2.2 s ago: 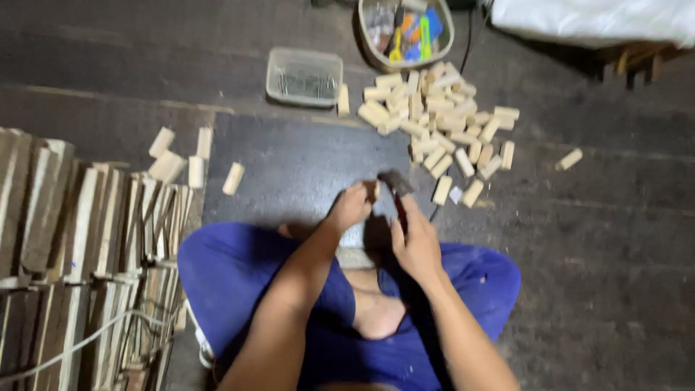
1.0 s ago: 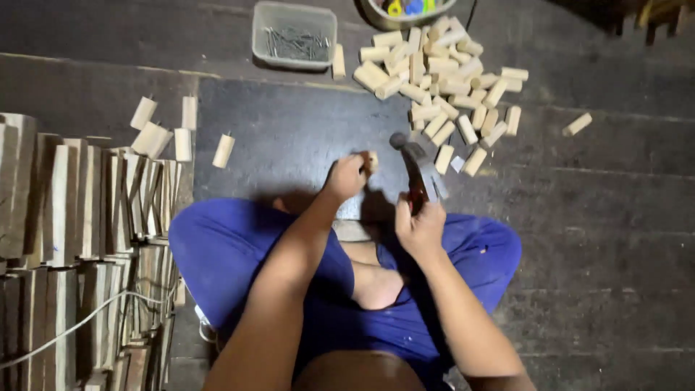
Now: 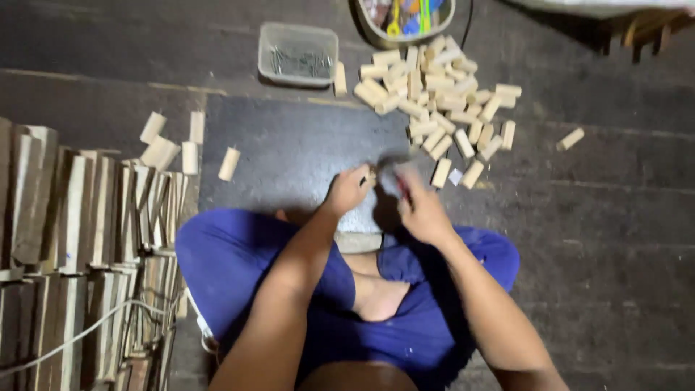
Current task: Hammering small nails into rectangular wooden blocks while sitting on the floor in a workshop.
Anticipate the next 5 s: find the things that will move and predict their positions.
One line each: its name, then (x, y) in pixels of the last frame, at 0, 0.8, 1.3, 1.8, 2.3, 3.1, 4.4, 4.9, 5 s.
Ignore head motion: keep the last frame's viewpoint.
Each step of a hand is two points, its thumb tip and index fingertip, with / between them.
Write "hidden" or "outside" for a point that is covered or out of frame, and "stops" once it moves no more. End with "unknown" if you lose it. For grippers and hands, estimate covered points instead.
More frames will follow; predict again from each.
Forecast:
claw hammer with red and black handle: (400, 182) (429, 158) (404, 174) (454, 198) (456, 195) (460, 189) (461, 205) (455, 201) (447, 201)
small pale wooden block: (368, 176) (368, 174) (366, 179) (273, 166) (173, 153) stops
small pale wooden block: hidden hidden hidden hidden hidden (376, 167) (385, 192) (382, 186) (380, 184)
left hand: (372, 180)/(374, 168) (370, 181)/(369, 172) (372, 178)/(371, 173) (233, 145)/(232, 137) (280, 77)/(278, 59) (316, 53)/(317, 53) (386, 189)/(385, 185) (388, 188)/(393, 178) (386, 187)/(388, 179)
right hand: (405, 200)/(405, 171) (409, 188)/(418, 175) (407, 196)/(410, 188) (451, 205)/(464, 198) (429, 148)/(424, 131) (366, 174)/(378, 165) (450, 216)/(469, 208) (441, 220)/(445, 216) (432, 217)/(441, 207)

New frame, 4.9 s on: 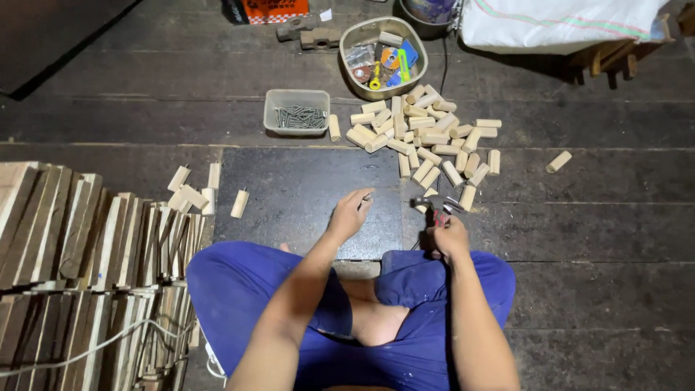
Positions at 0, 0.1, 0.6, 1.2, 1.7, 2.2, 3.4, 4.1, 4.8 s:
claw hammer with red and black handle: (440, 213) (429, 211) (382, 199) (378, 196) (386, 191) (403, 209) (392, 190) (386, 194) (393, 185)
left hand: (371, 201)/(374, 192) (369, 201)/(371, 193) (365, 200)/(360, 191) (362, 200)/(356, 191) (366, 200)/(359, 192) (366, 202)/(367, 189) (364, 199)/(367, 198) (368, 196)/(369, 193) (367, 201)/(365, 187)
right hand: (427, 230)/(432, 227) (415, 224)/(423, 216) (383, 225)/(387, 199) (383, 222)/(385, 196) (387, 223)/(387, 196) (396, 235)/(405, 204) (390, 217)/(393, 198) (390, 220)/(389, 188) (391, 216)/(399, 190)

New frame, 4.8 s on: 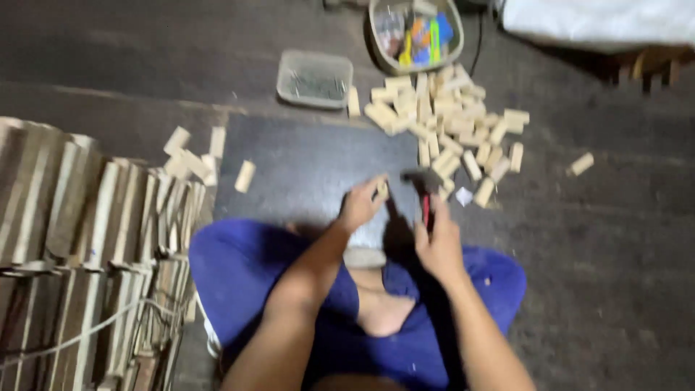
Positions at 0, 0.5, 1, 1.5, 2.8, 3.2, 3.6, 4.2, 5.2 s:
claw hammer with red and black handle: (425, 194) (444, 185) (414, 189) (409, 203) (470, 201) (470, 201) (460, 201) (464, 219) (468, 218)
small pale wooden block: (381, 190) (378, 180) (374, 192) (377, 188) (238, 174) stops
small pale wooden block: hidden hidden hidden hidden (419, 176) (392, 180) (384, 183) (387, 194) (389, 194)
small metal nail: hidden hidden hidden hidden hidden hidden (375, 172) (384, 189) (387, 191)
left hand: (386, 200)/(386, 185) (380, 193)/(379, 185) (381, 191)/(379, 182) (386, 200)/(387, 186) (344, 87)/(343, 88) (354, 86)/(356, 82) (381, 174)/(383, 171) (387, 190)/(390, 186) (388, 192)/(393, 189)
right hand: (419, 228)/(431, 200) (418, 209)/(421, 208) (409, 206)/(417, 203) (409, 233)/(417, 221) (404, 186)/(417, 173) (376, 189)/(389, 177) (445, 208)/(466, 201) (454, 229)/(471, 224) (458, 230)/(473, 225)

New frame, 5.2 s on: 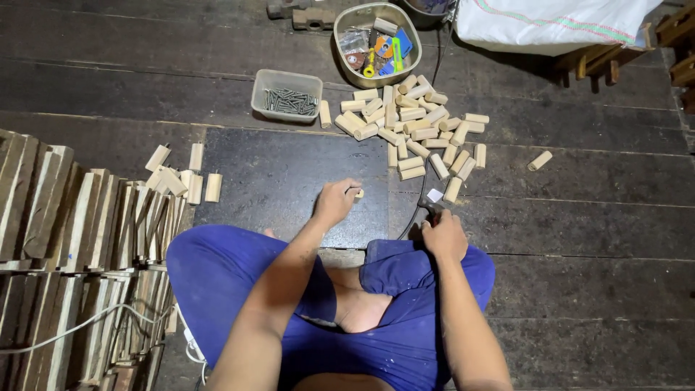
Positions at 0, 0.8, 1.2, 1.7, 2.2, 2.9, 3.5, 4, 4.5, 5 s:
claw hammer with red and black handle: (432, 212) (439, 208) (385, 196) (380, 187) (374, 189) (373, 192) (365, 187) (373, 186) stops
right hand: (425, 225)/(440, 221) (435, 223)/(441, 219) (382, 219)/(396, 192) (375, 218)/(384, 183) (369, 219)/(378, 191) (375, 222)/(386, 191) (373, 217)/(374, 184) (372, 219)/(376, 192) (372, 217)/(373, 200) (379, 215)/(382, 186)

